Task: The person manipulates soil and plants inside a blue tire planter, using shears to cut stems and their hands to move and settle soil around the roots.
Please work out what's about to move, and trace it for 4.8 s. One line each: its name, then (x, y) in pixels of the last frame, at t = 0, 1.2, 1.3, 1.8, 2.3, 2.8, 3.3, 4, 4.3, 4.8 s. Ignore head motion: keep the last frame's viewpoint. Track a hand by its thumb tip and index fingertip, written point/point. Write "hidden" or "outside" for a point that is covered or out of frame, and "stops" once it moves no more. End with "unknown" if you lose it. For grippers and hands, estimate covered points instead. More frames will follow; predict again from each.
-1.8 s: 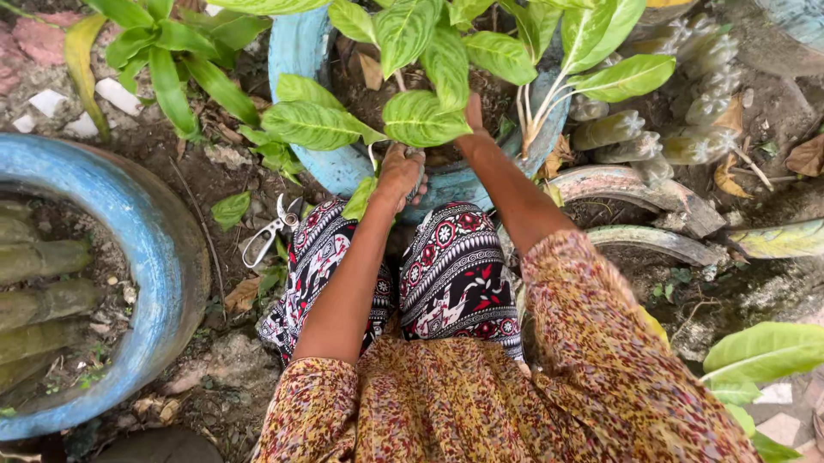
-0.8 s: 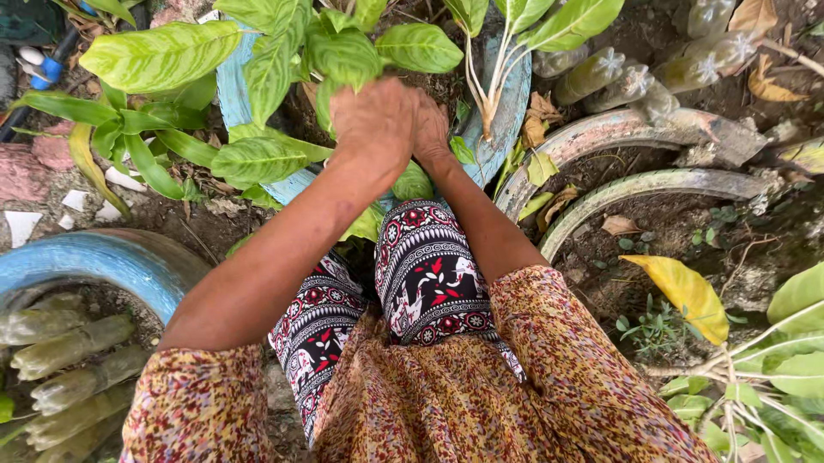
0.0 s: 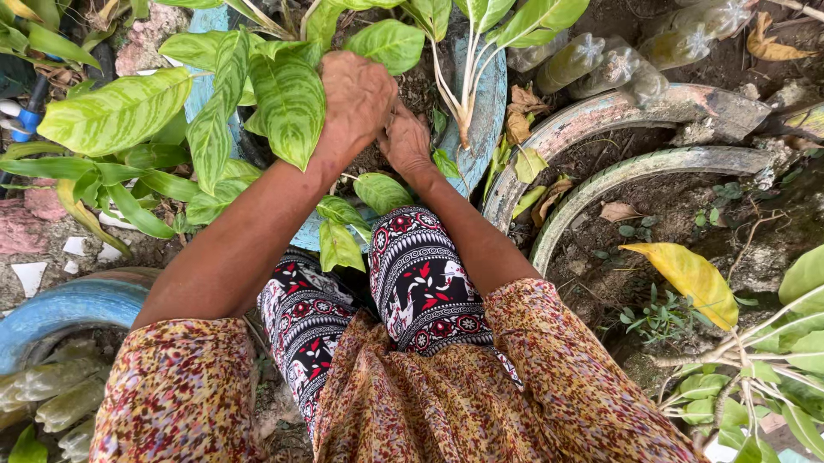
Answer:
small gray metal digging knife: hidden (380, 80) (376, 72) (374, 73) (396, 67) (385, 98) (387, 68) (396, 44) (383, 48) (386, 70)
left hand: (373, 86)/(369, 100) (412, 36)/(387, 58) (408, 22)/(382, 51) (403, 11)/(403, 9) (410, 60)/(386, 74) (408, 84)/(392, 82) (414, 60)/(395, 71) (423, 12)/(399, 45) (417, 19)/(402, 39) (407, 30)/(394, 54)
right hand: (379, 135)/(377, 106) (374, 103)/(388, 97) (372, 101)/(388, 92) (372, 95)/(371, 76) (372, 110)/(374, 90) (366, 121)/(368, 108) (367, 104)/(377, 83) (383, 92)/(388, 77) (373, 95)/(376, 84) (375, 97)/(377, 89)

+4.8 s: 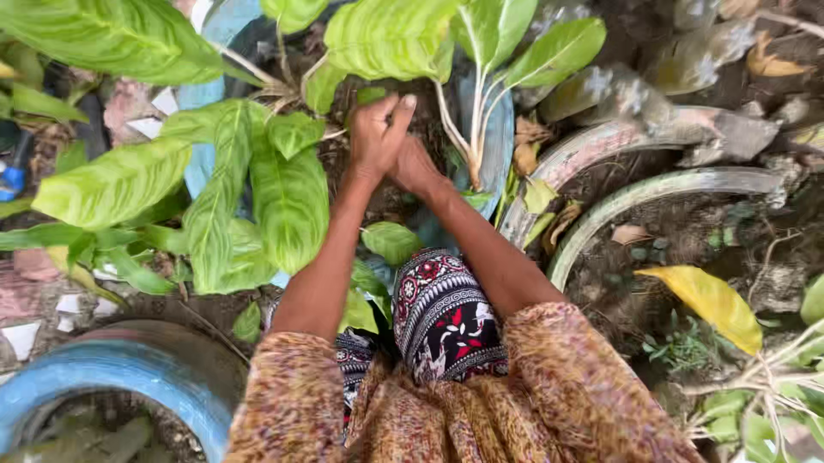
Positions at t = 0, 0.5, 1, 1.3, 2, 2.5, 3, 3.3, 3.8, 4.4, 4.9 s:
small gray metal digging knife: (389, 118) (380, 115) (347, 226) (286, 227) (311, 225) (329, 225) (356, 222) (346, 217) (330, 235) (349, 222) (345, 228)
left hand: (411, 77)/(397, 100) (403, 96)/(385, 117) (328, 199)/(341, 206) (245, 198)/(281, 212) (297, 213)/(286, 219) (335, 238)/(318, 206) (348, 248)/(361, 218) (340, 249)/(348, 210) (324, 241)/(317, 230) (351, 250)/(347, 215) (339, 233)/(333, 213)
right hand: (375, 135)/(375, 124) (373, 152)/(371, 139) (381, 167)/(386, 161) (374, 168)/(366, 132) (428, 138)/(417, 124) (642, 129)/(622, 105) (390, 120)/(377, 81) (368, 114)/(366, 89) (384, 140)/(373, 119) (377, 118)/(362, 96) (390, 128)/(380, 95)

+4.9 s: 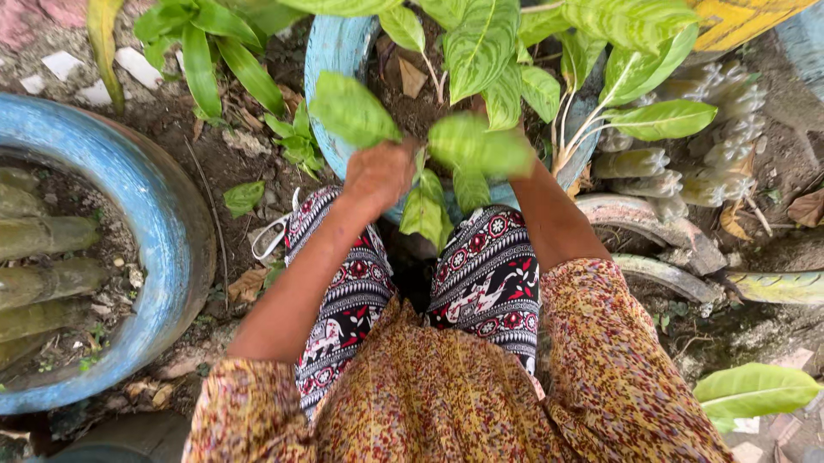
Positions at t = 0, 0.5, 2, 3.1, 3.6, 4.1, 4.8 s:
plant cutting with white stems and green leaves: (595, 113) (595, 113) (595, 113) (595, 113) (595, 113) (595, 113) (604, 130)
left hand: (412, 161)/(413, 143) (453, 73)/(474, 71) (438, 83)/(461, 83) (459, 96)/(473, 100) (443, 80)/(465, 85) (445, 64)/(467, 69) (422, 36)/(448, 43)
right hand: (464, 118)/(472, 87) (466, 126)/(475, 104) (477, 134)/(482, 116) (470, 137)/(480, 136) (580, 173)/(575, 173) (630, 243)/(623, 238) (566, 177)/(573, 177)

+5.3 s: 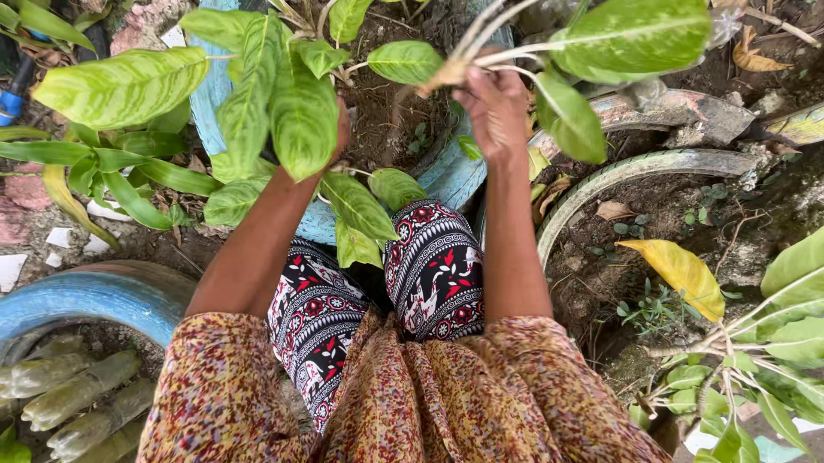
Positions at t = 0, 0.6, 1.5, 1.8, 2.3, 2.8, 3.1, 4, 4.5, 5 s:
plant cutting with white stems and green leaves: (541, 54) (504, 68) (524, 70) (512, 82) (501, 79) (495, 83) (518, 83) (550, 90) (540, 84) (516, 101)
left hand: (313, 94)/(315, 84) (288, 97)/(313, 82) (353, 136)/(350, 125) (345, 104)/(344, 94) (343, 98)/(340, 101) (352, 79)/(358, 78) (320, 46)/(330, 38) (315, 10)/outside outside (312, 79)/(330, 62)
right hand: (466, 73)/(473, 56) (430, 76)/(441, 63) (451, 64)/(466, 57) (442, 72)/(453, 65) (431, 83)/(441, 81) (427, 90)/(437, 83) (449, 86)/(457, 80) (473, 87)/(483, 76) (469, 80)/(481, 71) (443, 98)/(453, 89)

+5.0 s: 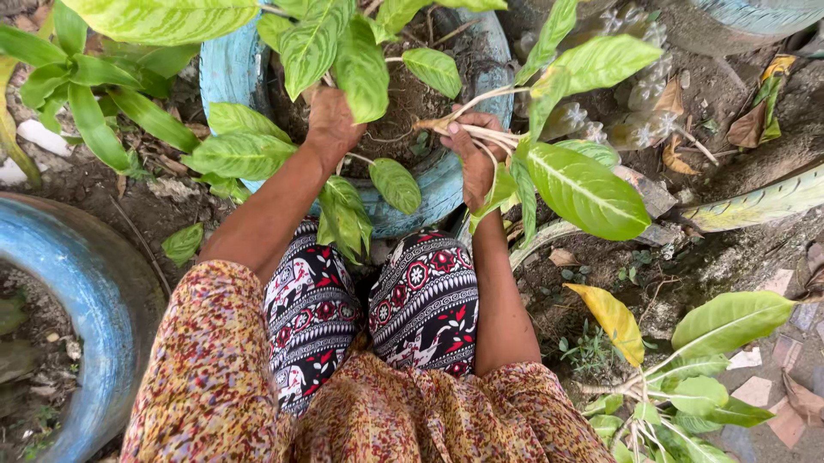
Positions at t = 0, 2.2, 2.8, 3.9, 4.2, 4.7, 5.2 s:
plant cutting with white stems and green leaves: (521, 139) (433, 79) (437, 88) (552, 94) (539, 61) (552, 73) (555, 65)
left hand: (326, 81)/(347, 72) (373, 150)/(375, 126) (309, 148)/(307, 147) (458, 130)/(454, 122) (507, 107)/(505, 107) (540, 156)/(528, 154) (722, 261)/(753, 218)
right hand: (454, 125)/(463, 121) (404, 99)/(409, 86) (404, 106)/(408, 91) (504, 122)/(506, 98) (523, 110)/(509, 103) (521, 103)/(507, 97) (502, 101)/(499, 95)

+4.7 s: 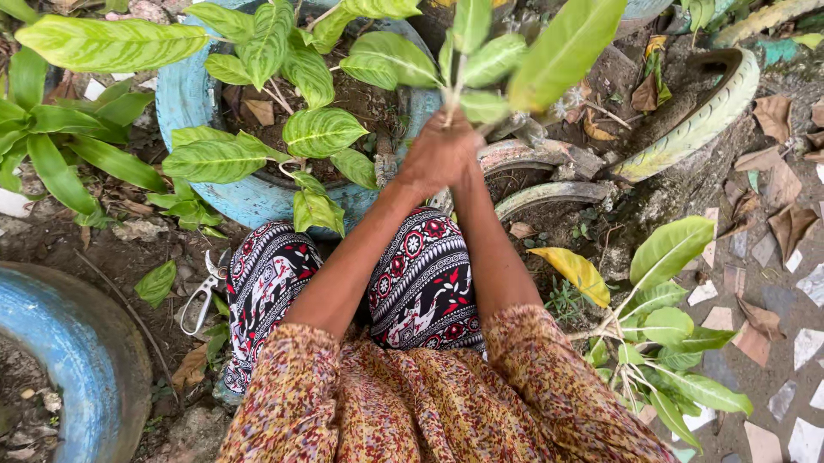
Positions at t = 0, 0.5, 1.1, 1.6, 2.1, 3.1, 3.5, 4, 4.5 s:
plant cutting with white stems and green leaves: (470, 71) (471, 64) (513, 110) (624, 104) (472, 121) (466, 133) (448, 141) (463, 134) (464, 137)
small gray metal digging knife: (385, 165) (385, 165) (363, 154) (346, 145) hidden hidden hidden hidden hidden
left hand: (476, 142)/(466, 143) (647, 190)/(659, 147) (391, 175)/(380, 161) (332, 164)/(348, 149) (329, 149)/(320, 137) (294, 155)/(289, 150) (326, 173)/(316, 158) (341, 179)/(324, 161) (332, 153)/(325, 132)
right hand: (453, 104)/(440, 102) (434, 105)/(431, 101) (465, 106)/(457, 97) (552, 87)/(550, 83) (419, 124)/(419, 118) (417, 136)/(418, 130) (403, 143)/(404, 138) (417, 137)/(417, 131) (415, 136)/(415, 131)

